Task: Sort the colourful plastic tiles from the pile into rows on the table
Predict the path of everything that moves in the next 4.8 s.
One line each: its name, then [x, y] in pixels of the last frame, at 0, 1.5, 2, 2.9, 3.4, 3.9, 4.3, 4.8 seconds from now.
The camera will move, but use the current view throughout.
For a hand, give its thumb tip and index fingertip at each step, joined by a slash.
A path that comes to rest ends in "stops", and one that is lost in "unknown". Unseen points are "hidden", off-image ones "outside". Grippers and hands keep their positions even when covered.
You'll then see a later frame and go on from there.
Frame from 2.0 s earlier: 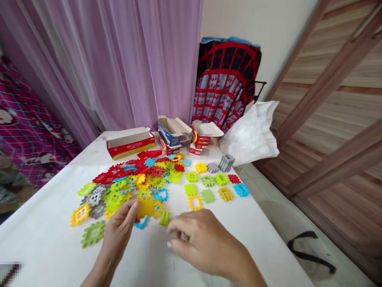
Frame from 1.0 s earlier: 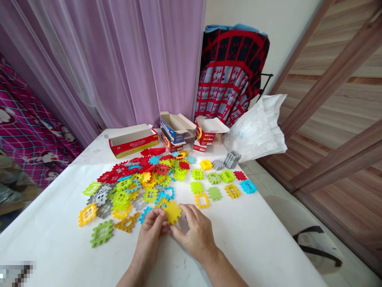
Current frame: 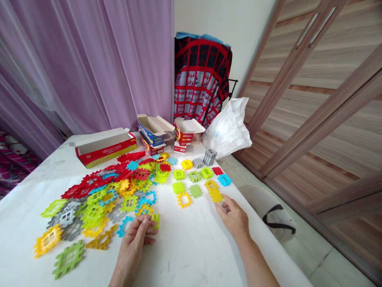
solid mustard-yellow tile: [215, 195] [230, 197] stops
mustard-yellow open frame tile: hidden hidden hidden [140, 196] [129, 226] [139, 225] [147, 230] [143, 251]
left hand: [149, 218]/[151, 220] [147, 220]/[148, 222] [102, 220]/[109, 222] [108, 217]/[114, 218] [124, 216]/[124, 217] [131, 221]/[133, 220] [140, 226]/[142, 222] [119, 217]/[123, 217]
right hand: [217, 204]/[221, 197] [243, 199]/[241, 198] [180, 211]/[175, 214] [138, 196]/[137, 194] [137, 226]/[133, 224] [148, 232]/[141, 207] [152, 219]/[149, 221] [154, 248]/[146, 235]

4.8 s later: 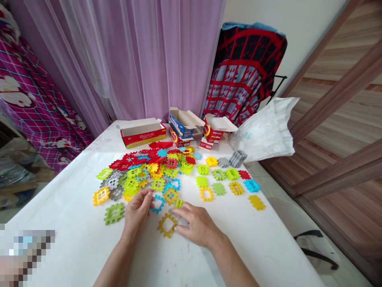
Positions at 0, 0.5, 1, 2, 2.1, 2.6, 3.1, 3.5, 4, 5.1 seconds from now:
mustard-yellow open frame tile: [168, 225] [166, 225] [174, 198] [188, 193] [200, 191] [239, 186] [239, 186] stops
right hand: [177, 226]/[171, 213] [167, 236]/[166, 219] [173, 201]/[184, 194] [190, 200]/[194, 193] [201, 197]/[205, 190] [241, 193]/[244, 188] [240, 193]/[243, 189] [238, 193]/[242, 189] [239, 193]/[243, 189] [167, 203]/[171, 194]

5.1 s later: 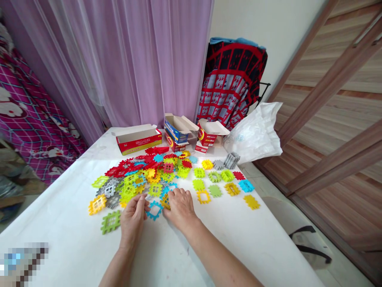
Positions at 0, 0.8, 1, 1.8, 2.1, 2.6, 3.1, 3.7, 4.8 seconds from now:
mustard-yellow window tile: [167, 203] [168, 194] [166, 197] [169, 202] [172, 203] [238, 186] [233, 185] stops
left hand: [145, 195]/[147, 196] [162, 201]/[162, 200] [161, 201]/[161, 201] [162, 202]/[163, 203] [164, 203]/[165, 202] [163, 201]/[163, 201] [165, 202]/[164, 202] stops
right hand: [165, 208]/[169, 199] [171, 192]/[174, 194] [169, 195]/[172, 196] [173, 212]/[171, 193] [177, 211]/[175, 195] [239, 191]/[245, 186] [235, 193]/[241, 187] [233, 193]/[240, 188] [229, 196]/[224, 191]

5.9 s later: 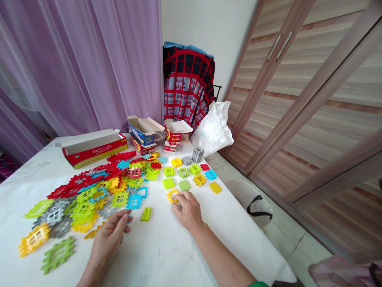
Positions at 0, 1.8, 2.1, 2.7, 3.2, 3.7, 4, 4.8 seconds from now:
blue open frame tile: [121, 228] [121, 228] [121, 228] [121, 228] [121, 228] [128, 237] [150, 210] [153, 214]
small lime-green ridged piece: [146, 214] [146, 214] [146, 214] [150, 220] [134, 216] stops
bunch of grey and green tiles: [57, 214] hidden [90, 211] [98, 210] stops
right hand: [176, 204]/[173, 198] [175, 211]/[173, 212] [175, 210]/[172, 211] [152, 226]/[150, 216] [149, 221]/[142, 216] [144, 234]/[140, 234] [162, 211]/[161, 207] [159, 220]/[160, 204]

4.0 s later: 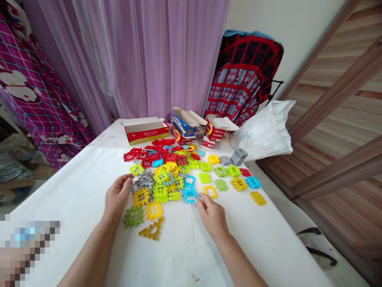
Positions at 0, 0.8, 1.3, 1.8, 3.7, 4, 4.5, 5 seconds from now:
blue open frame tile: [190, 195] [193, 200] [195, 198] [260, 178] [253, 181] stops
blue window tile: [187, 189] [187, 189] [187, 189] [187, 189] [187, 189] [190, 188] [191, 194] [190, 196]
right hand: [198, 200]/[196, 196] [193, 207]/[195, 193] [197, 206]/[198, 193] [259, 181]/[266, 177] [198, 191]/[194, 186] [188, 196]/[187, 192] [199, 194]/[194, 191] [188, 202]/[194, 192]

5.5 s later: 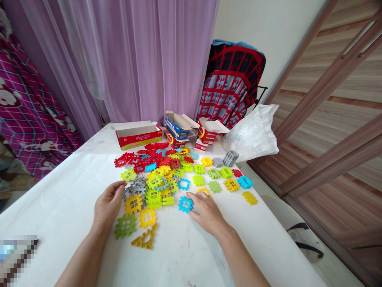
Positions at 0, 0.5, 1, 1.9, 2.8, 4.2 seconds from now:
blue window tile: [186, 204] [186, 204] [184, 203] [185, 203] [249, 179] [245, 180]
right hand: [193, 211]/[185, 195] [197, 199]/[187, 190] [192, 207]/[178, 205] [187, 210]/[189, 195] [251, 181]/[263, 173] [247, 182]/[255, 171]

